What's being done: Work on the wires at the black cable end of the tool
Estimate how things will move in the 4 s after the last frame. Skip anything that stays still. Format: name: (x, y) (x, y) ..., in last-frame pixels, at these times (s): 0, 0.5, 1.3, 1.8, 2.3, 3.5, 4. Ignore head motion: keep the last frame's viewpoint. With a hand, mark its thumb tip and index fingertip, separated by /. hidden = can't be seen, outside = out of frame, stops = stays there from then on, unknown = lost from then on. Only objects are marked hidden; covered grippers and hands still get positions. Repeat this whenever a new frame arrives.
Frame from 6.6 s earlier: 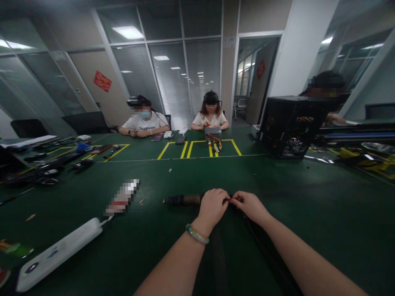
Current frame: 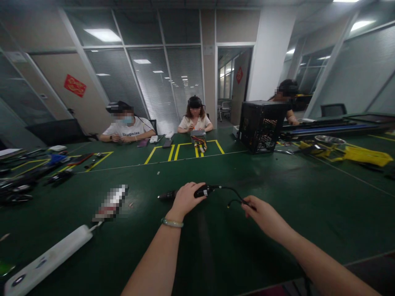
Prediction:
left hand: (205, 196)/(205, 184) (203, 194)/(205, 183) (208, 189)/(206, 187) (206, 190)/(207, 187) (207, 189)/(207, 187) (210, 194)/(210, 192) (210, 193)/(211, 192)
right hand: (244, 205)/(241, 205) (227, 199)/(221, 197) (214, 188)/(213, 189) (214, 189)/(213, 190) (211, 187)/(210, 189) (213, 191)/(213, 195) (214, 195)/(213, 195)

